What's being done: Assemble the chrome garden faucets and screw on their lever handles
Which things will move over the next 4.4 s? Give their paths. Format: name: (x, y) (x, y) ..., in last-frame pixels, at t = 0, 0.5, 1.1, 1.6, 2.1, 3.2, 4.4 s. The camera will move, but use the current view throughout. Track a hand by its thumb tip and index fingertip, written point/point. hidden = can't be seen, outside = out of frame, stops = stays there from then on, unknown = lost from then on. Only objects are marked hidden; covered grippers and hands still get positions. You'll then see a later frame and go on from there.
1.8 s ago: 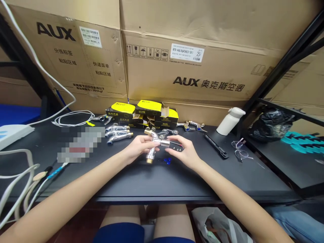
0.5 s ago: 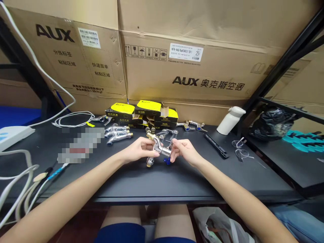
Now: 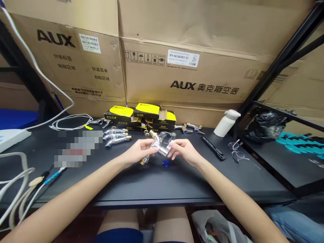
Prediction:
chrome faucet with lever handle: (157, 146) (158, 146) (166, 137) (202, 127) (200, 129) stops
chrome faucet body: (117, 140) (117, 140) (117, 140) (117, 140) (117, 140) (117, 140) (130, 145)
left hand: (160, 149)/(163, 146) (159, 148)/(160, 151) (154, 138)/(156, 134) (152, 136)/(152, 134) (153, 138)/(153, 137) (142, 135)/(143, 132) (139, 148)/(138, 145)
right hand: (170, 144)/(168, 149) (166, 157)/(166, 148) (171, 147)/(175, 144) (208, 124)/(206, 125) (206, 128)/(206, 128) (171, 136)/(169, 135) (176, 135)/(175, 135)

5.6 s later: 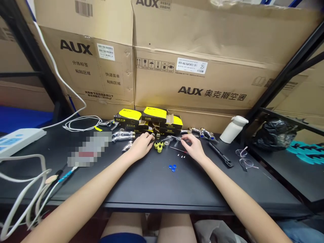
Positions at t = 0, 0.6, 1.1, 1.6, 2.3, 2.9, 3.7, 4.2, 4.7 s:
chrome faucet body: (129, 145) (129, 145) (137, 146) (149, 140) (168, 143) (165, 150) (162, 154) (164, 153) (166, 152)
brass and chrome hose nozzle: (152, 136) (169, 147) (171, 148) (170, 151) (173, 152) (175, 144) (171, 148) (178, 148) (180, 148)
left hand: (153, 143)/(155, 142) (167, 149)/(168, 148) (142, 147)/(143, 143) (152, 141)/(151, 140) (164, 149)/(156, 147) (166, 157)/(169, 143) (166, 155)/(168, 148) (168, 159)/(170, 147) (169, 159)/(170, 146)
right hand: (182, 141)/(181, 140) (175, 146)/(171, 142) (174, 149)/(171, 146) (172, 154)/(172, 151) (173, 151)/(170, 147) (174, 148)/(174, 143) (174, 154)/(169, 151) (174, 151)/(174, 146) (174, 150)/(174, 147)

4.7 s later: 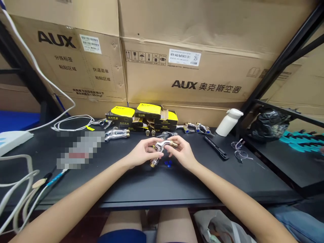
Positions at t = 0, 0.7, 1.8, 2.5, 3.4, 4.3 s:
chrome faucet body: (159, 148) (154, 141) hidden (126, 149) stops
brass and chrome hose nozzle: (174, 144) (166, 144) hidden hidden (139, 144) (139, 144)
chrome lever handle: hidden hidden (165, 145) (166, 148) (166, 146) (158, 150)
yellow and brass valve cartridge: (154, 146) (154, 146) (154, 146) (155, 144) (158, 154) (156, 156)
left hand: (163, 156)/(165, 142) (152, 147)/(152, 139) (138, 142)/(141, 138) (155, 148)/(158, 142) (161, 158)/(162, 153) (159, 159)/(161, 153)
right hand: (168, 146)/(168, 143) (169, 146)/(167, 138) (167, 149)/(163, 145) (166, 152)/(164, 150) (167, 148)/(170, 145) (161, 155)/(157, 151)

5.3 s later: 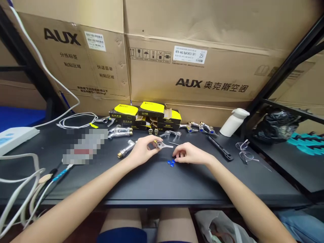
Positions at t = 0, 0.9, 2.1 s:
chrome lever handle: (162, 145) (170, 152) (173, 162)
small silver screw: hidden (176, 140) (174, 161)
left hand: (162, 149)/(164, 143) (166, 154)/(171, 146) (169, 163)/(174, 154)
right hand: (177, 160)/(175, 159) (180, 146)/(175, 142) (178, 161)/(174, 160)

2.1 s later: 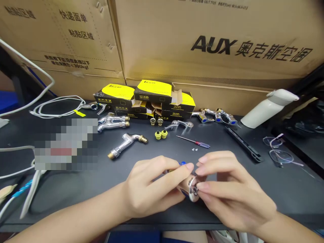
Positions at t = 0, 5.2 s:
chrome lever handle: (193, 188) (193, 177)
small silver screw: (195, 190) (198, 178)
left hand: (182, 181)/(194, 171) (186, 188)/(195, 172)

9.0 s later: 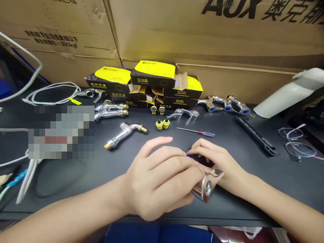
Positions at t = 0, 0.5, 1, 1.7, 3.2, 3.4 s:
chrome faucet body: (124, 133) (124, 133) (124, 133) (124, 133) (151, 135) (167, 144)
brass and chrome hose nozzle: (143, 129) (143, 129) (143, 129) (143, 129) (148, 109) (155, 123)
chrome lever handle: (206, 186) (205, 182) (204, 176) (191, 162) (201, 145) (201, 145)
yellow and brass valve cartridge: hidden hidden hidden (177, 169) (188, 145) (186, 142)
small blue cap: (188, 156) (213, 143) (215, 184) hidden hidden hidden
left hand: (191, 184)/(197, 177) (190, 178)/(198, 171) (189, 173)/(199, 168) (195, 176)/(196, 152) (165, 126)/(166, 119) (173, 133)/(174, 127)
right hand: (193, 161)/(186, 157) (212, 152)/(214, 150) (218, 182)/(222, 186) (200, 181)/(199, 159) (206, 145)/(198, 136) (205, 154)/(200, 138)

